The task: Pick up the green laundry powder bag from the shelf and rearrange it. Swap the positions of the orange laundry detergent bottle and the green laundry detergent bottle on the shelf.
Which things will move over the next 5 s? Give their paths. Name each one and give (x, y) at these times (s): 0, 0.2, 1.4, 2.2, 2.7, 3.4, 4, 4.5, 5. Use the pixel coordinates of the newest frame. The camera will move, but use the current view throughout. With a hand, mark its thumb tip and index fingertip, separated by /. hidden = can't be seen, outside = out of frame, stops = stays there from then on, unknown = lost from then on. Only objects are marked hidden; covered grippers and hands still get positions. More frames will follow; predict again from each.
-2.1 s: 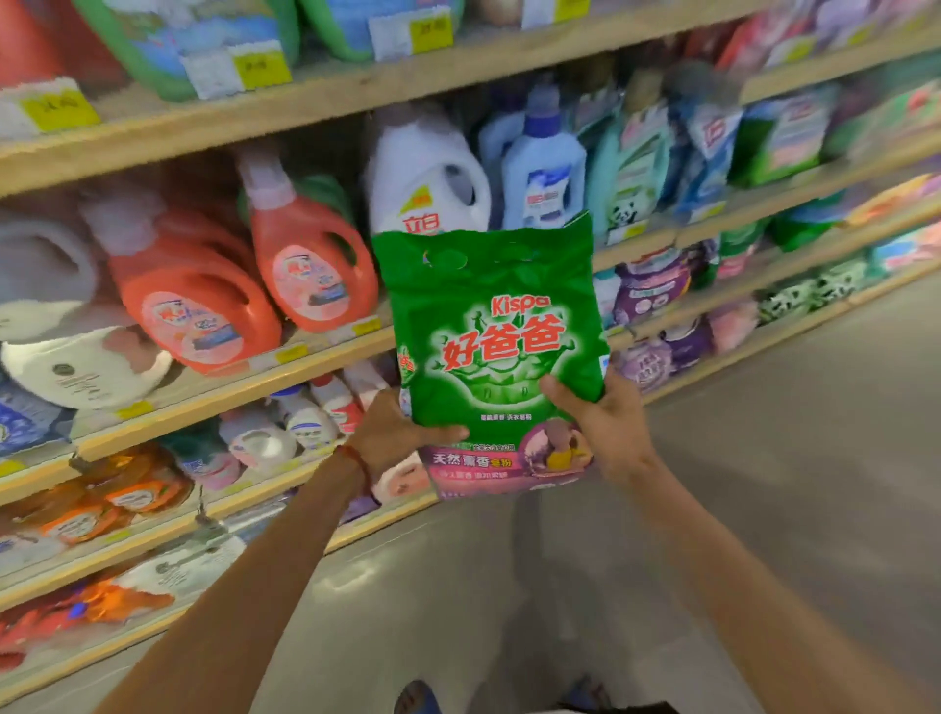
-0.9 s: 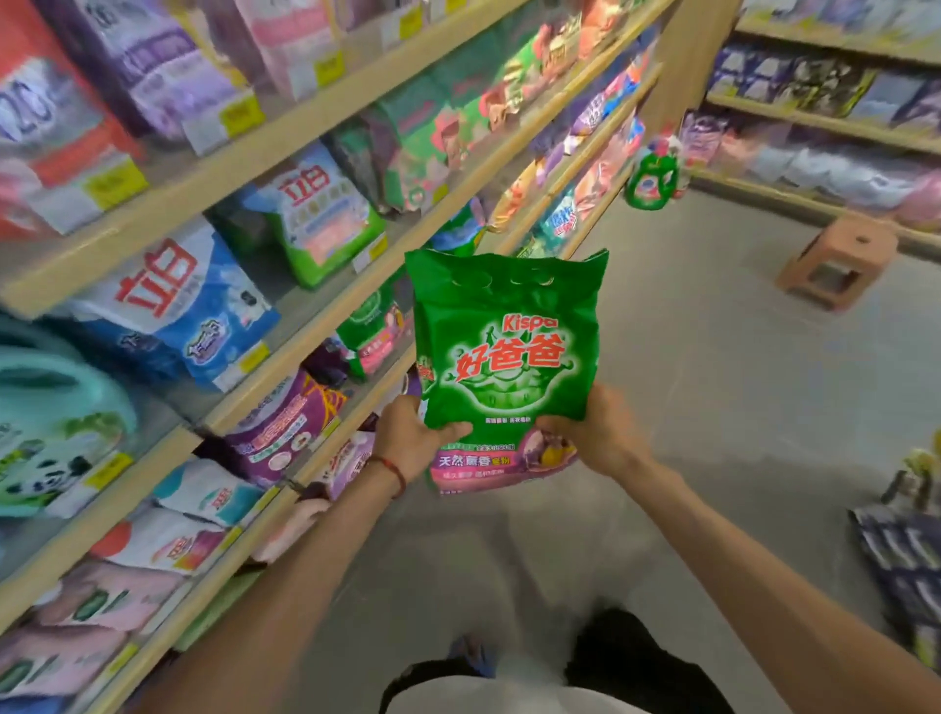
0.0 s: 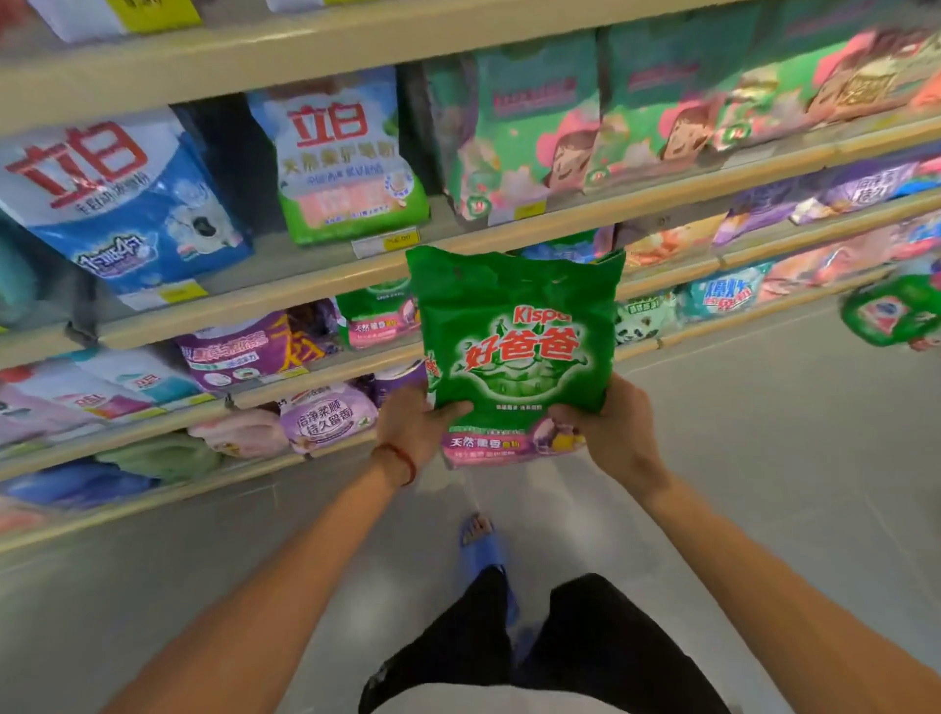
green laundry powder bag: (518, 353) (510, 350) (484, 282) (484, 276) (485, 258) (473, 257) (481, 274) stops
left hand: (470, 401)/(460, 391) (466, 383)/(457, 388) (455, 303)/(456, 304) (469, 319)/(448, 301) (462, 286)/(443, 267) (451, 297)/(432, 280) (473, 323)/(464, 305) (477, 328)/(450, 303) (470, 422)/(424, 404)
right hand: (556, 413)/(563, 386) (549, 399)/(556, 372) (522, 332)/(525, 288) (527, 281)/(526, 277) (515, 284)/(529, 265) (507, 288)/(523, 276) (529, 316)/(535, 298) (528, 329)/(535, 308) (522, 400)/(522, 361)

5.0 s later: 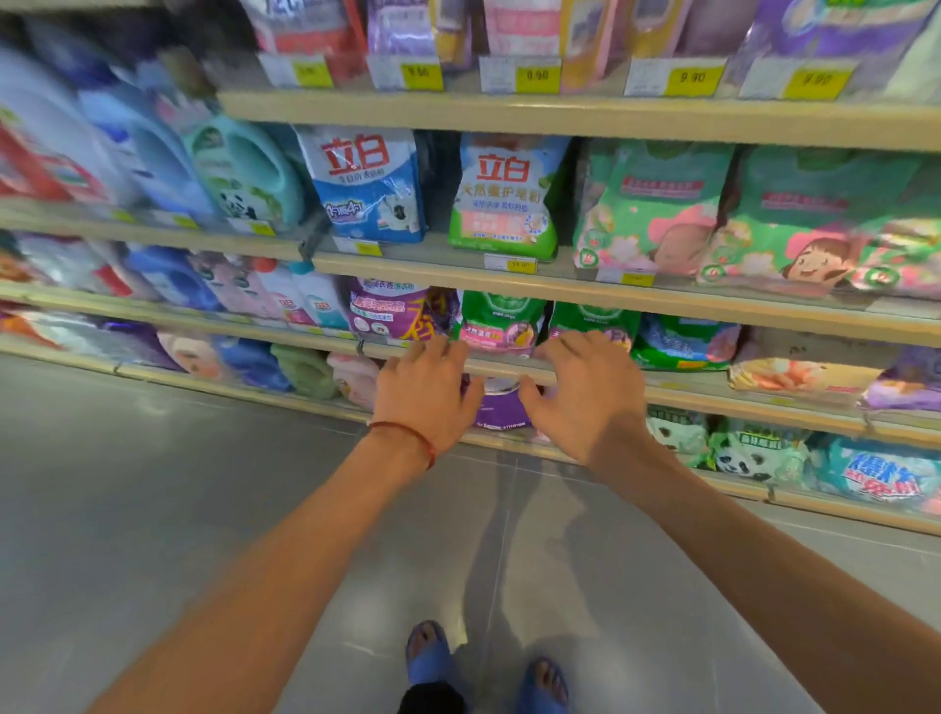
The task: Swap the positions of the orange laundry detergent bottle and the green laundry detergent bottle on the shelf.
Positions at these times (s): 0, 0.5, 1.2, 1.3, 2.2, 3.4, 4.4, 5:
left hand: (480, 375)/(459, 353) (248, 362)/(236, 346) outside outside outside outside outside outside
right hand: (522, 376)/(543, 359) (251, 349)/(293, 338) outside/(15, 272) outside/(2, 255) outside outside/(12, 124) outside outside

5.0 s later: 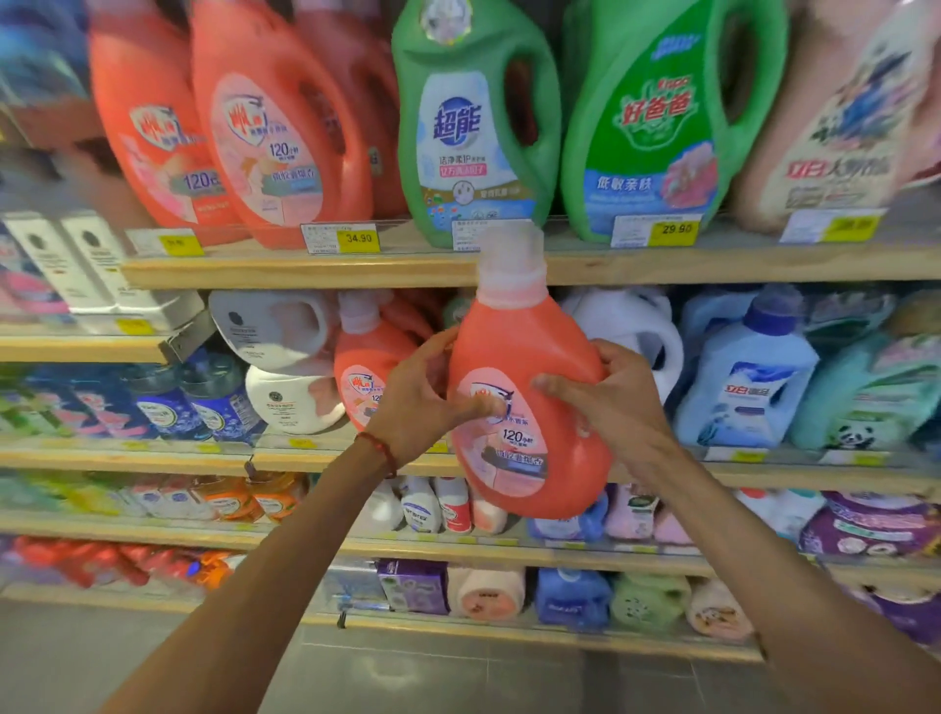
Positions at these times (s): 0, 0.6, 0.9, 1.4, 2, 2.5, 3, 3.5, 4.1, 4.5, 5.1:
orange laundry detergent bottle: (528, 395) (563, 280) (554, 205) (583, 114) (583, 119) (582, 119) (580, 120) (579, 120) (559, 124) (530, 123) (488, 52)
green laundry detergent bottle with gold cap: (473, 125) (473, 125) (473, 125) (473, 125) (450, 127) (453, 126) (456, 126) (467, 83) (363, 97) (302, 103) (306, 104)
left hand: (501, 410)/(476, 334) (537, 259)/(512, 221) (520, 173)/(500, 152) (549, 83)/(529, 67) (480, 145)/(410, 100) (482, 133)/(425, 119) (481, 136)/(426, 122) (487, 95)/(423, 66) (380, 78)/(311, 86) (320, 83)/(246, 87) (317, 80)/(250, 84)
right hand: (529, 380)/(554, 361) (594, 231)/(626, 253) (581, 114)/(593, 135) (616, 21)/(635, 39) (614, 22)/(628, 36) (610, 22)/(625, 40) (609, 24)/(620, 35) (610, 22)/(624, 40) (581, 20)/(596, 33) (545, 18)/(566, 27) outside

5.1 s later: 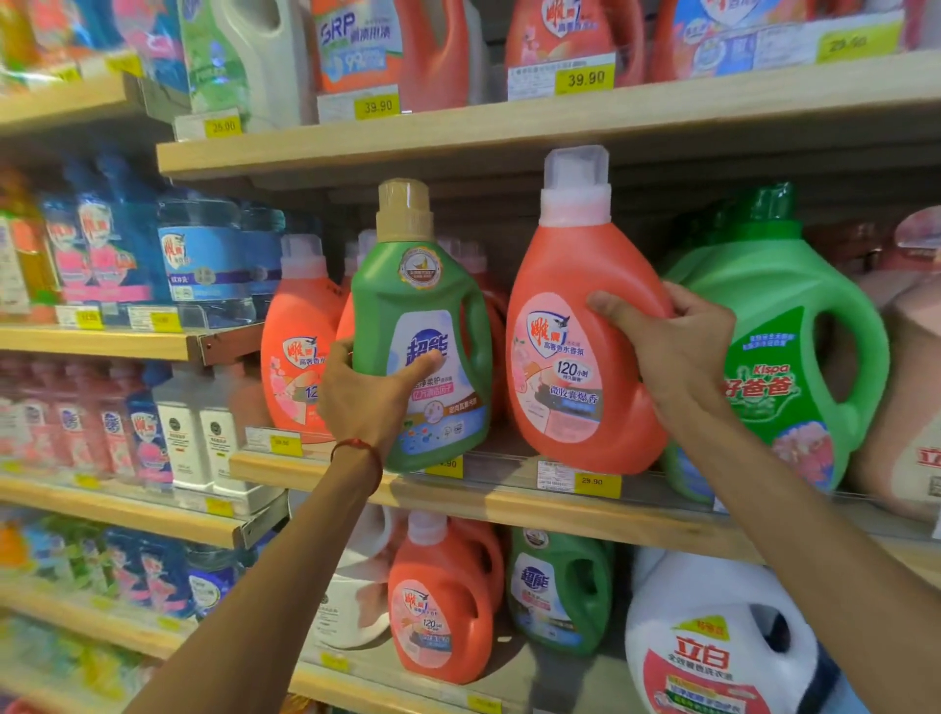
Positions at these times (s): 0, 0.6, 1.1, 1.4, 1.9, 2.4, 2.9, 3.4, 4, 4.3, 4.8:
orange laundry detergent bottle: (588, 339) (560, 364) stops
green laundry detergent bottle with gold cap: (421, 346) (422, 343) (423, 345) (421, 348) (401, 353) (365, 358) (390, 512) outside (534, 675) (542, 628) (546, 629)
left hand: (438, 351)/(382, 344) (437, 350)/(381, 348) (436, 352)/(379, 347) (434, 361)/(388, 350) (409, 379)/(377, 347) (367, 378)/(335, 342) (374, 506)/(360, 442) outside outside/(493, 631) (527, 670)/(504, 588) (527, 666)/(511, 599)
right hand: (595, 286)/(618, 286) (566, 326)/(582, 330) (583, 333)/(601, 312) (567, 347)/(556, 317) (455, 307)/(457, 301) (441, 306)/(435, 296) (488, 440)/(482, 448) outside outside/(609, 681) (616, 663)/(606, 626) (616, 665)/(605, 626)

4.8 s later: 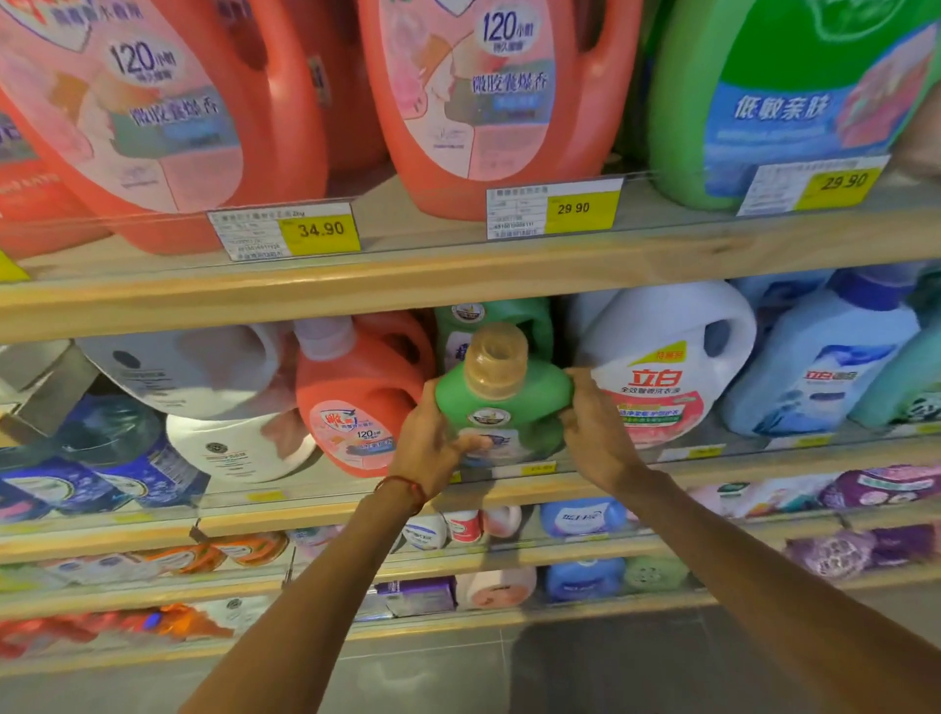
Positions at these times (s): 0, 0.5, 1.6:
green laundry detergent bottle with gold cap: (503, 403) (501, 397) (502, 379)
left hand: (488, 441)/(455, 384) (488, 429)/(452, 395) (495, 413)/(453, 377)
right hand: (578, 413)/(563, 381) (565, 389)/(562, 361) (560, 381)/(568, 356)

